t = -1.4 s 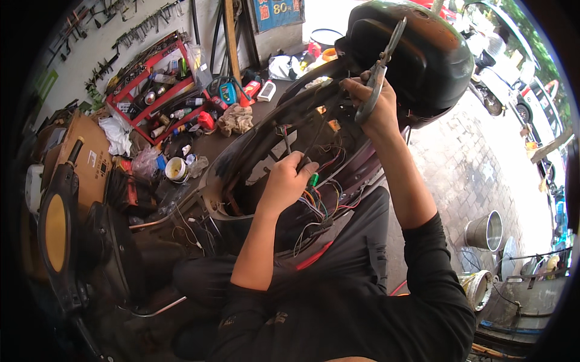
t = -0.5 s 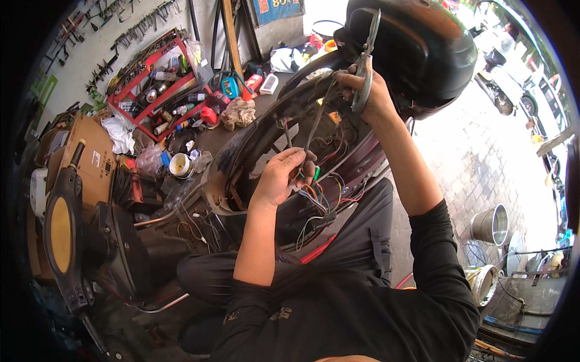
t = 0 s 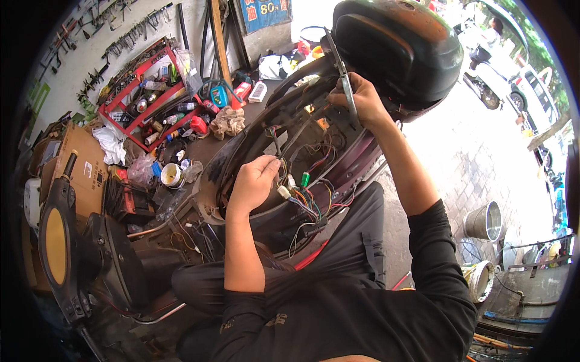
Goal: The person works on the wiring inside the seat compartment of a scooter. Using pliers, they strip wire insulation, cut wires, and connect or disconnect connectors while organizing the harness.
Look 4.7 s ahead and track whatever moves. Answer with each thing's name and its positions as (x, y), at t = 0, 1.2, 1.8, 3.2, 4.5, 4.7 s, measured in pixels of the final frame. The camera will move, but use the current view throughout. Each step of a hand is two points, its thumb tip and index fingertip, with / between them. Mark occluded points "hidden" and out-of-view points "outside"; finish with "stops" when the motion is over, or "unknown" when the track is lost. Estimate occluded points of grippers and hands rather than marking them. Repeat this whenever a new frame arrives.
large metal scissors: (344, 80) (333, 87) (331, 70) (336, 61) (327, 104) (341, 107)
gray sleeved cable: (302, 131) (283, 128) (294, 129) (296, 130) (123, 196) (168, 221)
left hand: (278, 163)/(282, 167) (271, 156)/(287, 156) (279, 160)/(295, 160) (274, 163)/(287, 168) (153, 189)/(160, 191) (172, 232)/(177, 234)
right hand: (330, 95)/(339, 84) (313, 94)/(312, 97) (309, 85)/(311, 84) (317, 77)/(329, 71) (318, 118)/(322, 112) (332, 117)/(336, 110)

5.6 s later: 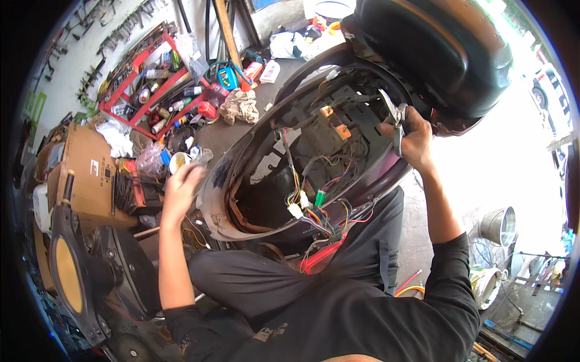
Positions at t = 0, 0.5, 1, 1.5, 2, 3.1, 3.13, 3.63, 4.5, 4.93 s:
large metal scissors: (397, 118) (415, 121) (426, 116) (427, 119) (410, 120) (380, 103) (381, 103) (402, 103) (393, 110) (262, 194)
short cable with gray connector: (357, 99) (357, 99) (357, 99) (357, 99) (356, 102) (338, 83) (334, 81) hidden hidden hidden
left hand: (201, 171)/(203, 168) (326, 119)/(317, 110) (309, 121)/(311, 121) (308, 111)/(309, 106) (328, 115)/(332, 105) (331, 90)/(329, 83) (329, 88)/(327, 80) (173, 185)/(174, 189) (206, 225)/(206, 223) (260, 179)/(269, 166)
right hand: (381, 127)/(393, 122) (386, 129)/(396, 126) (396, 139)/(402, 121) (397, 135)/(403, 125) (385, 135)/(392, 123) (372, 121)/(386, 117) (372, 121)/(385, 116) (385, 114)/(393, 111) (375, 123)/(386, 116) (272, 219)/(280, 199)

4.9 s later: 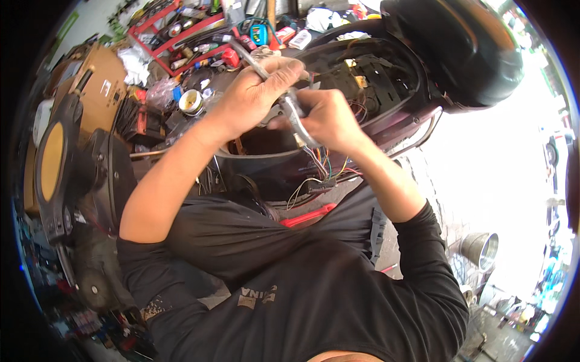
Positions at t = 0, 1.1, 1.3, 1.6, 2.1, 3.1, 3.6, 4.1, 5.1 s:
large metal scissors: (283, 95) (257, 83) (254, 77) (244, 78) (236, 90) (238, 94) (247, 91) (249, 88) (253, 91)
finned metal controller with wires: (321, 186) (330, 190) (327, 142) (362, 5) (394, 75) (384, 92) (381, 73) (376, 79) (380, 79)
left hand: (290, 69)/(297, 71) (279, 53)/(281, 70) (274, 48)/(279, 65) (261, 47)/(268, 62) (253, 58)/(259, 76) (258, 67)/(262, 83) (269, 64)/(271, 80) (270, 65)/(272, 80) (274, 68)/(276, 82)
right hand: (282, 125)/(294, 113) (312, 202)/(336, 170) (327, 140)/(348, 80) (356, 19)/outside (372, 61)/(381, 33) (372, 92)/(393, 68) (389, 98)/(393, 71) (346, 55)/(344, 42) (370, 55)/(368, 41)

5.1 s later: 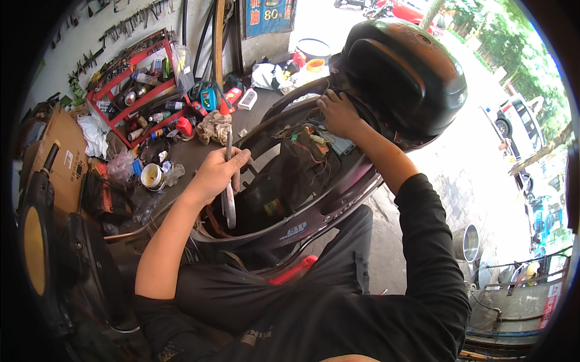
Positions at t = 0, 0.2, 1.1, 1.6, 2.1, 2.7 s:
right hand: (323, 115)/(319, 101) (329, 104)/(327, 97) (343, 114)/(347, 111) (342, 114)/(342, 118) (342, 127)/(341, 118) (314, 179)/(315, 170)

